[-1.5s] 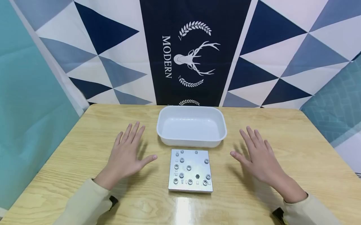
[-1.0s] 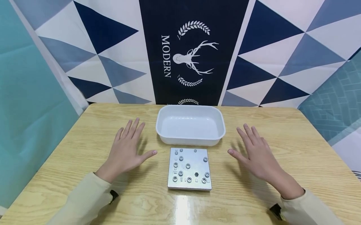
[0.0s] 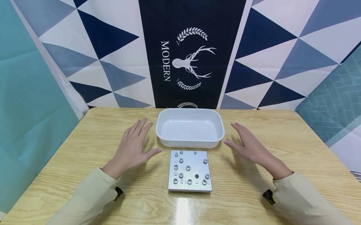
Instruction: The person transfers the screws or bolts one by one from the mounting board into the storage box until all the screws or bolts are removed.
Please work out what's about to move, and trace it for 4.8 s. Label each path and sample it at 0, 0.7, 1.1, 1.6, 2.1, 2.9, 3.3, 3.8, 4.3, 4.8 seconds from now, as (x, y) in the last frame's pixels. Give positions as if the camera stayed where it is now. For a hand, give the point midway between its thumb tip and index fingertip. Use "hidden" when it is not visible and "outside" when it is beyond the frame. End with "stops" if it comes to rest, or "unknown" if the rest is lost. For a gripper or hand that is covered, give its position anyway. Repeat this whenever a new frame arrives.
small silver screw: (177, 155) (177, 155) (177, 155) (177, 155) (177, 155) (176, 156) (176, 155) (175, 154) (175, 153) (172, 147)
left hand: (162, 136) (169, 140) (172, 142) (178, 146) (181, 152) (184, 157) (183, 155) (183, 155) (182, 150) (180, 143)
right hand: (234, 131) (230, 124) (228, 126) stops

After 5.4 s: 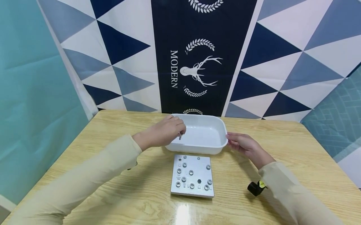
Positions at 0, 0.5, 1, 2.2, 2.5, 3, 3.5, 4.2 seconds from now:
small silver screw: (180, 136) (183, 123) (186, 117) (188, 129) stops
left hand: (188, 134) (191, 121) (193, 115) (202, 116) (198, 125) (194, 141) (193, 152) (193, 159)

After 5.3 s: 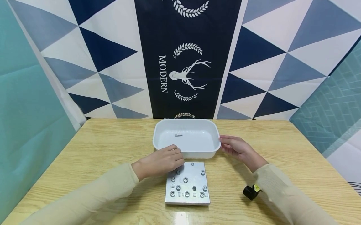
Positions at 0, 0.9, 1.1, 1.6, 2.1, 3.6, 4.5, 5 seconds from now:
left hand: (184, 164) (186, 162) (186, 162) (186, 157) (183, 150) (185, 114) (201, 119) (197, 122)

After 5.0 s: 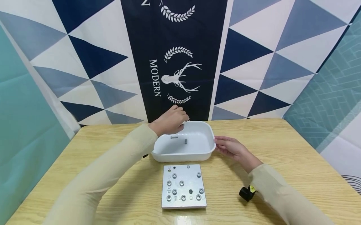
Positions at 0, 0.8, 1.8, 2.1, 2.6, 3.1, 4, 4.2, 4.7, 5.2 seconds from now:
left hand: (191, 124) (192, 144) (196, 166) (196, 167) (197, 166) stops

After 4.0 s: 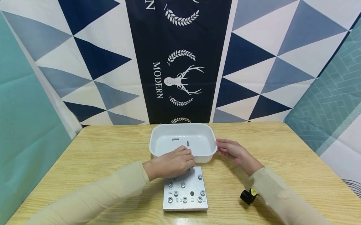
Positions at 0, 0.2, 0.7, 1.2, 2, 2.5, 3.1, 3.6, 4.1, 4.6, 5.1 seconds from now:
small silver screw: (190, 169) (190, 169) (189, 168) (189, 168) (185, 158) (180, 149) (175, 138) hidden hidden hidden (181, 142)
left hand: (198, 167) (198, 167) (198, 166) (197, 166) (191, 155) (187, 147) (182, 136) (181, 129) (188, 128) (192, 126) (191, 133)

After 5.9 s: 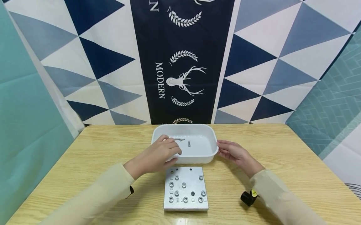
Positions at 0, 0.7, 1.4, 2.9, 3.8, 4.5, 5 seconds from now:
large silver socket bolt: (171, 184) (171, 184) (172, 185) (172, 185) (172, 184) (176, 172) (179, 166)
left hand: (184, 157) (180, 179) (179, 186) (177, 183) (177, 181) (181, 170) (185, 165)

